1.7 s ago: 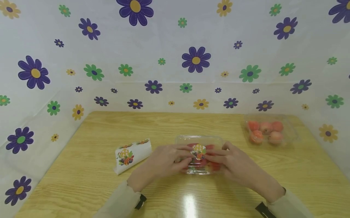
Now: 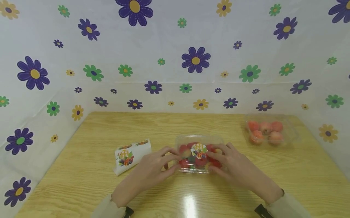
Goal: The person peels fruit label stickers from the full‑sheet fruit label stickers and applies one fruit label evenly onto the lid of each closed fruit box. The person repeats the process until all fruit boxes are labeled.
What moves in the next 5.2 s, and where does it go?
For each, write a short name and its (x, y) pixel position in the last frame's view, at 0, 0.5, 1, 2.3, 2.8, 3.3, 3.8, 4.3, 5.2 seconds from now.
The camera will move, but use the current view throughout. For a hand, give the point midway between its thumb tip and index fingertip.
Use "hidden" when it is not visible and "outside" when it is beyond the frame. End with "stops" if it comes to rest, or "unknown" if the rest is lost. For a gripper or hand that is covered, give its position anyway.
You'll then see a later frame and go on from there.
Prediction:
clear plastic box of strawberries: (199, 154) (198, 137) (198, 130) (199, 124) stops
clear plastic box of peaches: (268, 130) (268, 130) (268, 130) (268, 130) (268, 130) (269, 130) (268, 134) (256, 148) (237, 158)
colorful fruit label sticker: (199, 151) (199, 134) (198, 126) (199, 118) stops
left hand: (174, 161) (167, 162) (165, 165) (163, 165) (158, 165) (149, 166) stops
right hand: (200, 157) (199, 140) (198, 132) (199, 123) (216, 122) (243, 128) (244, 134) (235, 149) (214, 159)

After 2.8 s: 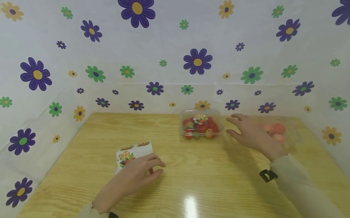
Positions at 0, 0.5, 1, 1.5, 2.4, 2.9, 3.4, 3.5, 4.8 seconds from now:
clear plastic box of peaches: (271, 132) (271, 132) (270, 136) (259, 150) (239, 160) (230, 158) (226, 157) (224, 158) (215, 158)
left hand: (159, 166) (150, 168) (150, 167) (150, 168) (148, 168) (146, 166) (145, 166) (145, 166) (116, 148)
right hand: (218, 123) (244, 129) (246, 136) (237, 151) (216, 160) (210, 159) (206, 159) (204, 159) (192, 160)

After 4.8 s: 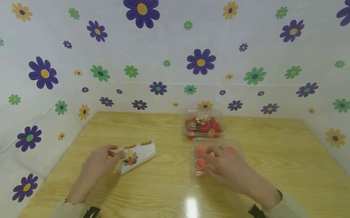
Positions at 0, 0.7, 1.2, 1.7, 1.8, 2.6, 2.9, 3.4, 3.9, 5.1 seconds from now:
white sheet of fruit stickers: (137, 155) (141, 155) (150, 149) (166, 156) (168, 156) (170, 162) (169, 162) (166, 162) (165, 160) (162, 154)
colorful fruit label sticker: (130, 157) (134, 156) (144, 150) (158, 155) (160, 157) (165, 162) (165, 162) (163, 165) (161, 164) (159, 163)
left hand: (120, 147) (126, 152) (136, 143) (148, 150) (149, 151) (155, 157) (156, 156) (153, 150) (152, 149) (146, 147)
right hand: (194, 159) (192, 161) (189, 161) (179, 154) (176, 152) (165, 155) (166, 156) (167, 158) (166, 161) (164, 166)

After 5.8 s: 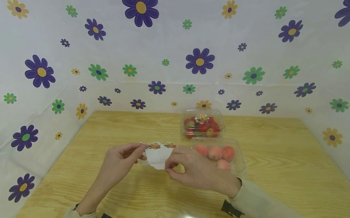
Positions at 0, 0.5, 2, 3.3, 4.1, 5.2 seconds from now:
white sheet of fruit stickers: (161, 153) (161, 152) (160, 152) (153, 150) (145, 146) (133, 149)
colorful fruit label sticker: (158, 165) (158, 166) (158, 168) (170, 173) (195, 145) (223, 153)
left hand: (143, 144) (142, 144) (140, 143) (138, 142) (128, 135) (118, 141)
right hand: (163, 167) (164, 168) (164, 171) (171, 166) (196, 143) (218, 144)

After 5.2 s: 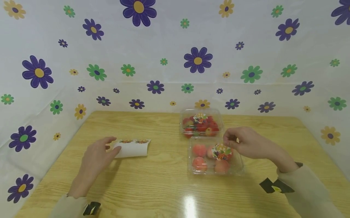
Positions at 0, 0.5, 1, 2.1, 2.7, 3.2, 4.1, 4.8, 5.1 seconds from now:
colorful fruit label sticker: (221, 152) (215, 151) stops
left hand: (117, 141) (121, 138) (125, 139) (126, 139) (126, 139) (127, 140) (159, 153) (187, 154) (202, 154)
right hand: (216, 143) (211, 142) (209, 140) (208, 142) (208, 142) (208, 142) (216, 156) (218, 149) (217, 149)

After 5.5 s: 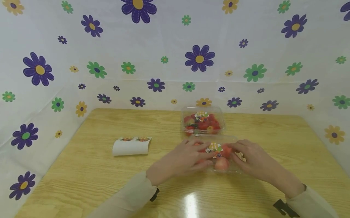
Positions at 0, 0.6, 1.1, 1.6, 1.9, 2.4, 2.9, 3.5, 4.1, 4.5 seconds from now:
clear plastic box of peaches: (215, 154) (216, 155) (215, 155) (216, 155) (216, 155) (217, 156) (218, 156) (234, 154) (250, 150) (260, 145)
colorful fruit label sticker: (214, 150) (214, 151) (213, 151) (215, 151) (215, 151) (215, 152) (218, 151) (234, 150) (251, 147) (261, 142)
left hand: (205, 155) (192, 156) (186, 160) (188, 161) (188, 161) (188, 161) (178, 162) (171, 164) (169, 166) (166, 167)
right hand: (219, 148) (218, 149) (208, 152) (212, 150) (213, 150) (215, 153) (217, 161) (232, 160) (249, 158) (257, 152)

